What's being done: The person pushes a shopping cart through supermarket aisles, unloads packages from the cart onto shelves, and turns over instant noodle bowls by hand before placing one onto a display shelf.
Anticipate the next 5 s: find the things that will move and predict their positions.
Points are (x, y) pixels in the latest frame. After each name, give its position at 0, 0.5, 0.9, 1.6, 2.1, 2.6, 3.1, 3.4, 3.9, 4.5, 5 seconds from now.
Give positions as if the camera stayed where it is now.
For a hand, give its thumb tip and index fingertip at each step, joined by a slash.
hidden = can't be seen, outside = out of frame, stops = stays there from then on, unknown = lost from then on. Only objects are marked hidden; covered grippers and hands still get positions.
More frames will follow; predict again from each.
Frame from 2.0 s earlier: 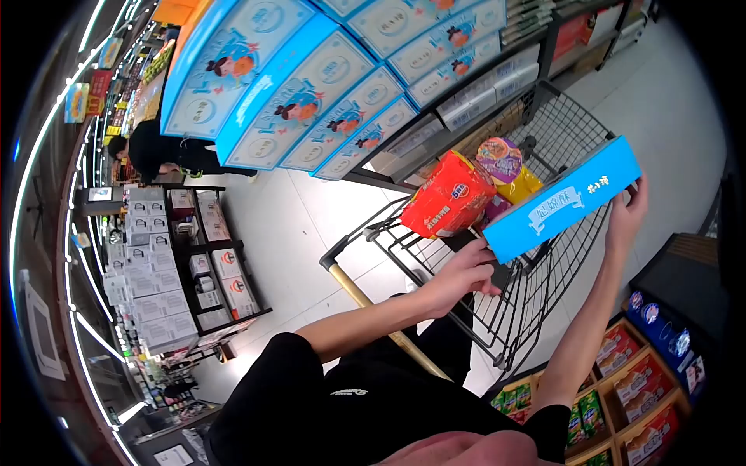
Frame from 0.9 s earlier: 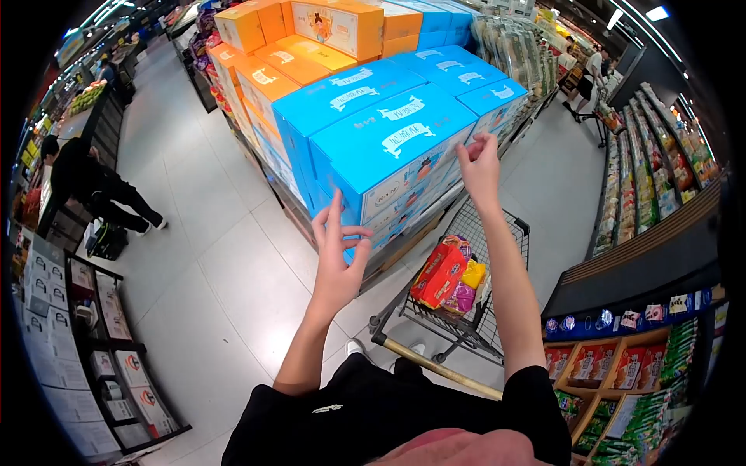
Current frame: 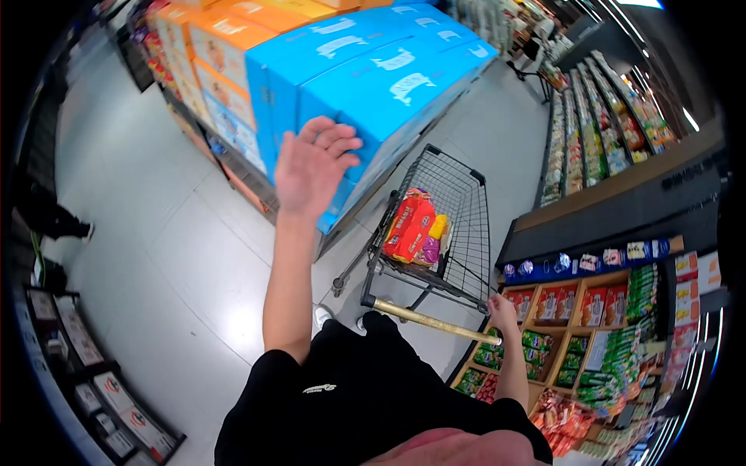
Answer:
wire shopping cart with gold handle: (434, 245) (439, 248) (448, 249) (443, 271) (427, 277) (414, 277) (415, 278) (412, 276) (414, 280) (421, 280) (423, 293)
left hand: (282, 132)/(323, 120) (340, 249)/(352, 246) (422, 320)/(412, 314) (408, 337)/(402, 335) (369, 291)/(370, 270) (363, 200)/(348, 138) (365, 201)/(351, 137) (364, 207)/(345, 144) (368, 206)/(345, 140) (363, 323)/(352, 324) (353, 367)/(346, 349)
right hand: (490, 301)/(492, 301) (487, 331)/(484, 337) (487, 328)/(484, 335) (483, 346)/(481, 350) (464, 369)/(462, 371) (448, 379)/(447, 382) stops

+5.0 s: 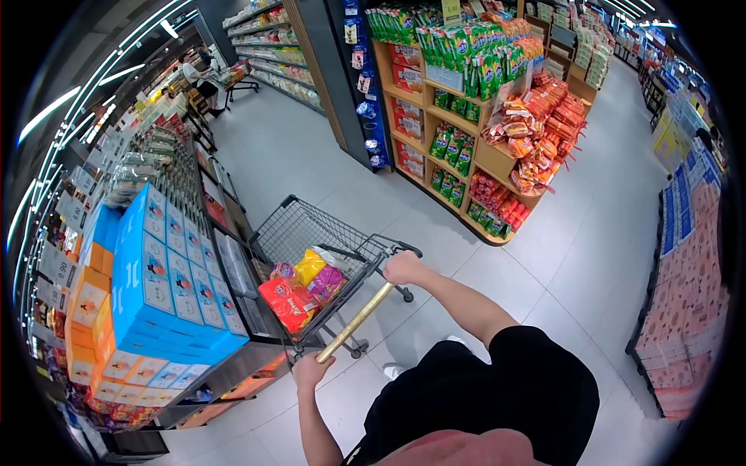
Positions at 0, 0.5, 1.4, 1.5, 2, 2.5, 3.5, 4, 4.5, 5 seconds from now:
wire shopping cart with gold handle: (319, 274) (346, 268) (430, 354) (439, 362) (469, 379) (506, 382) (610, 356) (632, 350) (640, 350) (641, 346)
left hand: (335, 360)/(323, 359) (345, 366)/(335, 373) (461, 419)/(457, 421) (474, 422)/(470, 424) (518, 422)/(512, 427) (564, 377)/(558, 384) (629, 323)/(627, 326) (640, 305)/(640, 307) (641, 300)/(641, 303) (647, 310)/(648, 312)
right hand: (386, 273)/(396, 275) (419, 299)/(418, 288) (508, 315)/(504, 311) (515, 318)/(510, 313) (526, 322)/(517, 316) (514, 298)/(507, 300) (572, 291)/(573, 290) (586, 299)/(588, 299) (595, 310)/(597, 308) (605, 293)/(607, 297)

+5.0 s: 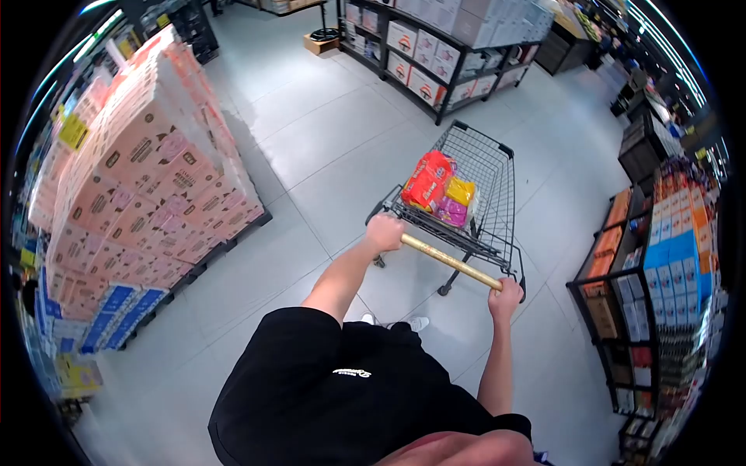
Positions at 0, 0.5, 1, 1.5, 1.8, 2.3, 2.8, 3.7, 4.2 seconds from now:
wire shopping cart with gold handle: (460, 200) (479, 228) (489, 247) (503, 252) (512, 252) (497, 266) (481, 269) (528, 225) (545, 215)
left hand: (395, 239)/(394, 235) (399, 240)/(406, 226) (406, 242)/(405, 232) (426, 237)/(420, 246) (438, 227)/(429, 238) (426, 229)/(411, 242) (400, 238)/(388, 243) (475, 184)/(462, 189) (498, 169)/(490, 169)
right hand: (494, 289)/(499, 283) (494, 314)/(499, 307) (516, 341)/(517, 342) (526, 339)/(524, 342) (530, 337)/(533, 338) (513, 345)/(515, 352) (498, 355)/(486, 367) (556, 287)/(549, 302) (572, 273)/(571, 278)

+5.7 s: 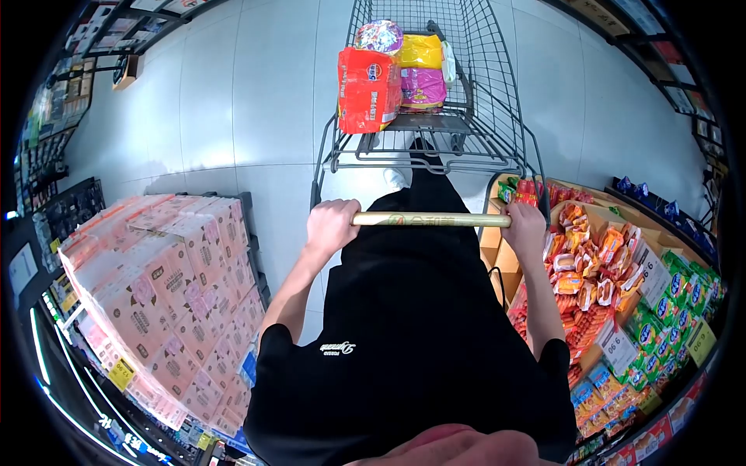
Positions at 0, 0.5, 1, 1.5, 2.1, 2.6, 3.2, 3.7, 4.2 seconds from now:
wire shopping cart with gold handle: (431, 87) (431, 29) outside outside (422, 18) (422, 74) outside outside hidden
left hand: (354, 216)/(353, 214) (354, 125)/(351, 124) outside outside (363, 122)/(359, 107) (348, 204)/(347, 196) (356, 70)/(357, 60) outside outside
right hand: (506, 210)/(511, 214) (517, 125)/(522, 128) (507, 4)/outside outside (524, 116)/(524, 104) (505, 207)/(504, 199) (524, 89)/(523, 79) outside outside

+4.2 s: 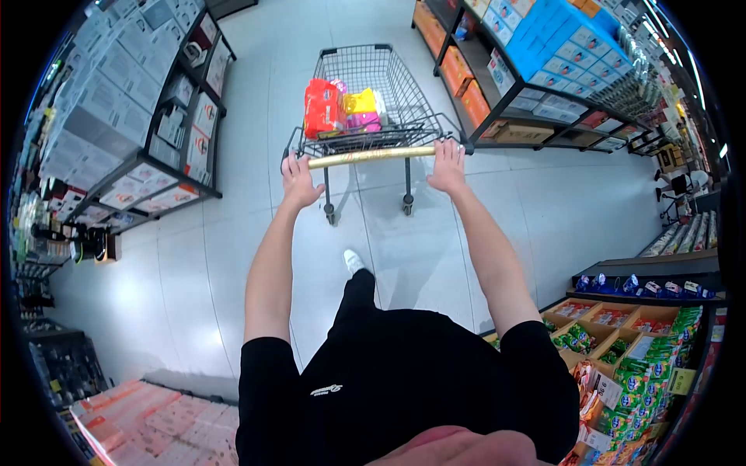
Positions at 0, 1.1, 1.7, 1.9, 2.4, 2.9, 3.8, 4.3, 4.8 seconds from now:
wire shopping cart with gold handle: (367, 111) (368, 27) (373, 12) (374, 4) outside outside outside outside outside
left hand: (322, 187)/(305, 156) (313, 68)/(306, 67) (333, 48)/(329, 49) (333, 36)/(330, 35) (338, 9)/(334, 11) outside/(339, 1) outside outside outside
right hand: (432, 175)/(438, 141) (412, 63)/(414, 64) (418, 44)/(414, 45) (412, 33)/(412, 33) (403, 6)/(403, 6) outside outside outside outside

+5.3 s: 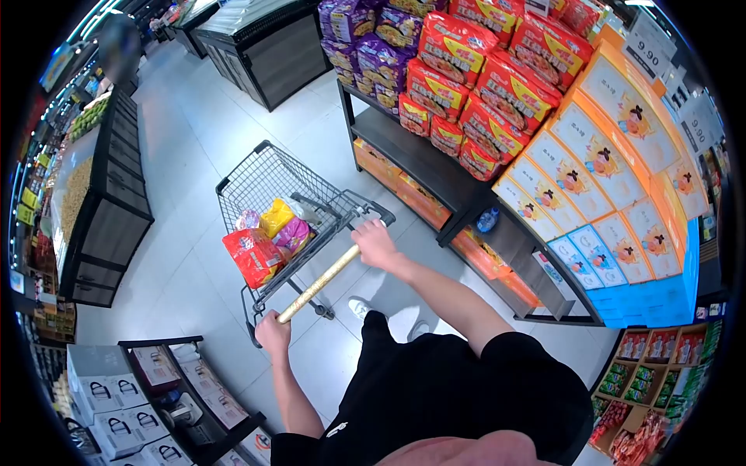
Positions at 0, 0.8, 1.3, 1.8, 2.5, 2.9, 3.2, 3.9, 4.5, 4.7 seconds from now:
wire shopping cart with gold handle: (291, 227) (336, 247) (314, 218) (315, 201) (306, 198) (311, 187) (323, 174) (338, 142) stops
red instant noodle multipack: (253, 256) (253, 256) (253, 256) (253, 256) (253, 256) (276, 224) (276, 228) (320, 115) (345, 127) (353, 131)
left hand: (284, 317)/(279, 320) (321, 355)/(311, 358) (318, 326)/(311, 327) (319, 300)/(309, 302) (307, 274)/(305, 277) (259, 234)/(257, 239) (265, 229)/(264, 238) (288, 118)/(300, 117) (325, 122)/(337, 131) (336, 127)/(347, 140)
right hand: (364, 249)/(359, 241) (400, 283)/(404, 282) (387, 248)/(386, 246) (387, 228)/(386, 222) (390, 221)/(385, 220) (393, 216)/(390, 215) (395, 218)/(391, 216) (324, 146)/(327, 117) (353, 122)/(359, 123) (361, 100)/(369, 100)

